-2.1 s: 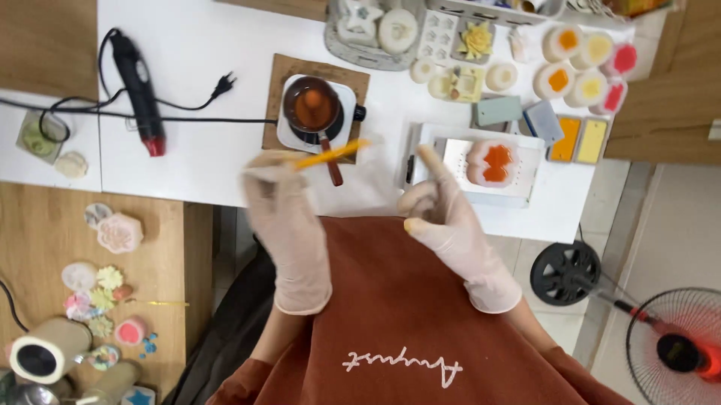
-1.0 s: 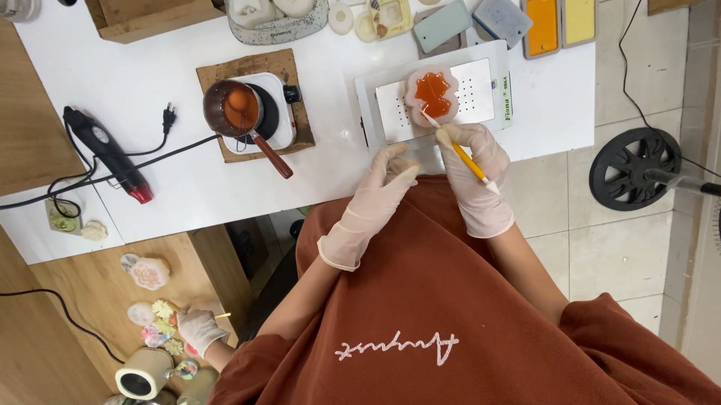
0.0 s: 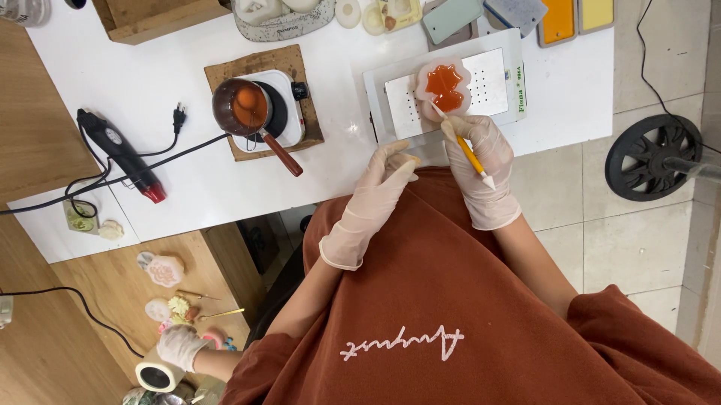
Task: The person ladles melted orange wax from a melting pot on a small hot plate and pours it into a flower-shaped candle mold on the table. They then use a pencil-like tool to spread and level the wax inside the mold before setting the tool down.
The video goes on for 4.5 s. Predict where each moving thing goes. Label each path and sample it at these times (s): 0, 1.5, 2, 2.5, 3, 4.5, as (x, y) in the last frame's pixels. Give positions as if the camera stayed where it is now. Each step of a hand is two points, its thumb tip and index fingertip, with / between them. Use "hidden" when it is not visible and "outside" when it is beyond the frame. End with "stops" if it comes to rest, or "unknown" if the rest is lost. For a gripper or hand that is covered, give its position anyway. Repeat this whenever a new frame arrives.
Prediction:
yellow pencil-like tool with white tips: (465, 149) (459, 149) (459, 148) (463, 147) (516, 133) (313, 91)
small melting pot with wooden handle: (242, 109) (242, 109) (242, 109) (242, 109) (242, 109) (268, 105)
left hand: (411, 165)/(408, 146) (413, 168)/(411, 148) (412, 168)/(411, 148) (411, 169)/(409, 150) (381, 167)/(386, 149) (305, 150)/(315, 151)
right hand: (445, 124)/(453, 126) (439, 124)/(449, 127) (437, 123)/(448, 125) (443, 123)/(455, 126) (492, 101)/(502, 102) (290, 91)/(302, 94)

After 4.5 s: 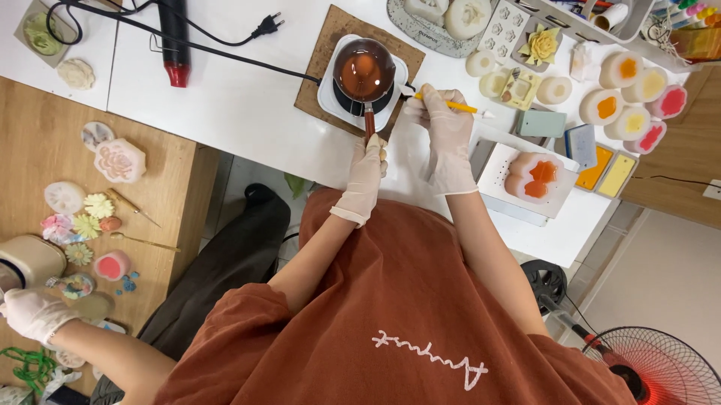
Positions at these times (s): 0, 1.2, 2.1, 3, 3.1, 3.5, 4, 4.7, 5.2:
yellow pencil-like tool with white tips: (448, 104) (435, 100) (433, 94) (430, 101) (431, 105) (441, 114) (430, 94) (436, 88) (439, 104)
right hand: (429, 88)/(433, 98) (416, 87)/(421, 99) (409, 80)/(413, 83) (408, 89)/(410, 87) (407, 94)/(410, 92) (421, 101)/(424, 103) (401, 81)/(409, 91) (408, 77)/(410, 80) (409, 100)/(413, 98)

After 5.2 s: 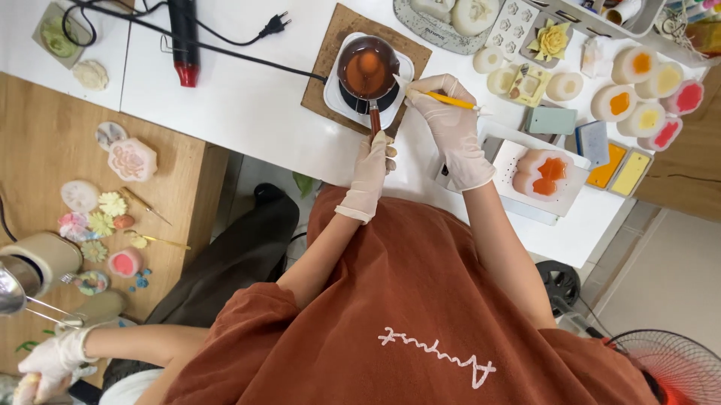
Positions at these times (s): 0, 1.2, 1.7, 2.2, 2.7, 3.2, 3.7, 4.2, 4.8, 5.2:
yellow pencil-like tool with white tips: (442, 98) (624, 160) (624, 159) (625, 161) (622, 155) (624, 155) (621, 149) (690, 154) (468, 118) (441, 123)
small melting pot with wooden handle: (368, 71) (398, 74) (398, 74) (398, 74) (398, 74) (398, 74) (398, 74) (398, 74) (398, 74) (391, 75)
left hand: (381, 133)/(388, 140) (491, 179)/(501, 156) (493, 179)/(501, 155) (490, 180)/(497, 156) (490, 180)/(496, 157) (489, 180)/(495, 158) (488, 181)/(494, 158) (476, 173)/(482, 153) (396, 136)/(405, 139) (398, 137)/(406, 150)
right hand: (411, 94)/(415, 92) (606, 144)/(595, 152) (601, 146)/(596, 157) (602, 150)/(595, 160) (601, 144)/(590, 152) (601, 145)/(589, 154) (595, 140)/(585, 150) (672, 138)/(652, 147) (466, 104)/(446, 97) (429, 114)/(427, 100)

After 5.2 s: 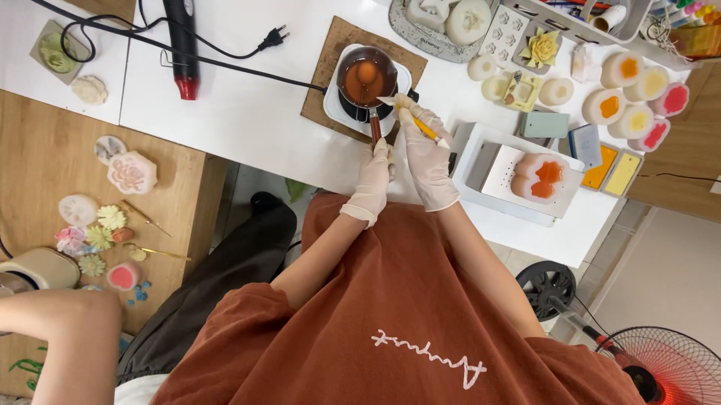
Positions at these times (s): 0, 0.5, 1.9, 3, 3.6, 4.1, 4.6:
yellow pencil-like tool with white tips: (417, 123) (412, 132) (547, 197) (569, 243) (550, 227) stops
left hand: (381, 139)/(389, 151) (383, 140)/(386, 150) (504, 200)/(508, 189) (496, 190)/(491, 197) (483, 198)/(480, 204) (484, 201)/(480, 207) (490, 203)/(484, 208)
right hand: (404, 114)/(403, 101) (401, 126)/(400, 111) (532, 183)/(520, 184) (551, 225)/(558, 223) (531, 203)/(543, 205) stops

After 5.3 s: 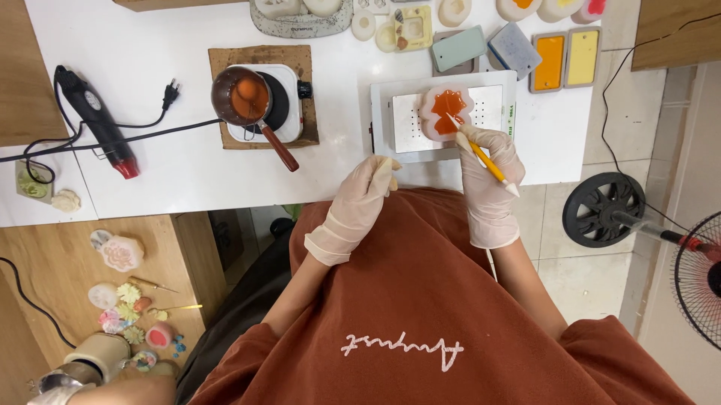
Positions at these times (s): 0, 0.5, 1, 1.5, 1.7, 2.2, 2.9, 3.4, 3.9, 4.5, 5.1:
yellow pencil-like tool with white tips: (484, 158) (351, 149) (273, 92) (278, 92) (266, 106) (233, 133) (238, 153) (242, 159) (241, 166) (306, 169) (199, 169)
small melting pot with wooden handle: (241, 98) (241, 98) (259, 97) (263, 99) (266, 97) (264, 98) (269, 95) (275, 95) (279, 93) (306, 89) (306, 89)
left hand: (389, 165)/(396, 172) (290, 156)/(280, 157) (308, 140)/(325, 144) (312, 142)/(324, 144) (313, 141)/(325, 144) (310, 142)/(323, 146) (313, 141)/(325, 143) (314, 141)/(326, 146) (315, 140)/(327, 146) (258, 169)/(267, 170) (215, 190)/(227, 189)
right hand: (457, 136)/(469, 136) (371, 136)/(378, 136) (299, 88)/(305, 88) (309, 85)/(317, 88) (306, 96)/(310, 92) (284, 109)/(278, 103) (294, 119)/(281, 119) (296, 125)/(287, 127) (300, 136)/(292, 138) (336, 158)/(337, 164) (260, 189)/(262, 195)

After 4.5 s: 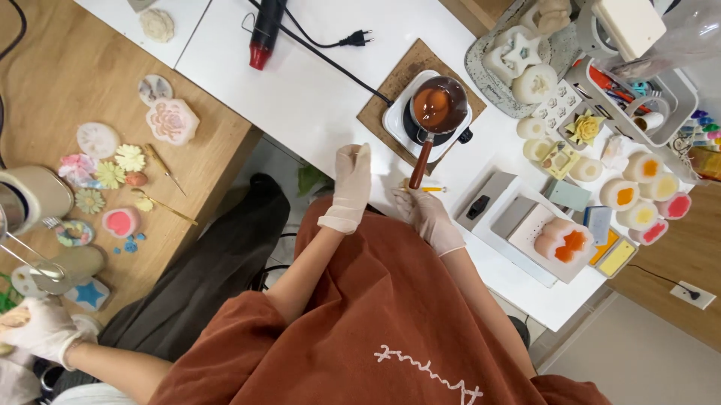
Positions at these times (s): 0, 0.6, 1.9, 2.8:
yellow pencil-like tool with white tips: (424, 189) (352, 122) stops
small melting pot with wooden handle: (438, 108) (438, 108) (456, 130) (445, 127)
left hand: (365, 149)/(364, 153) (315, 137)/(316, 141) (446, 191)/(447, 198) (442, 190)/(444, 187)
right hand: (410, 181)/(403, 185) (332, 159)/(324, 162) (481, 118)/(486, 113) (472, 153)/(464, 145)

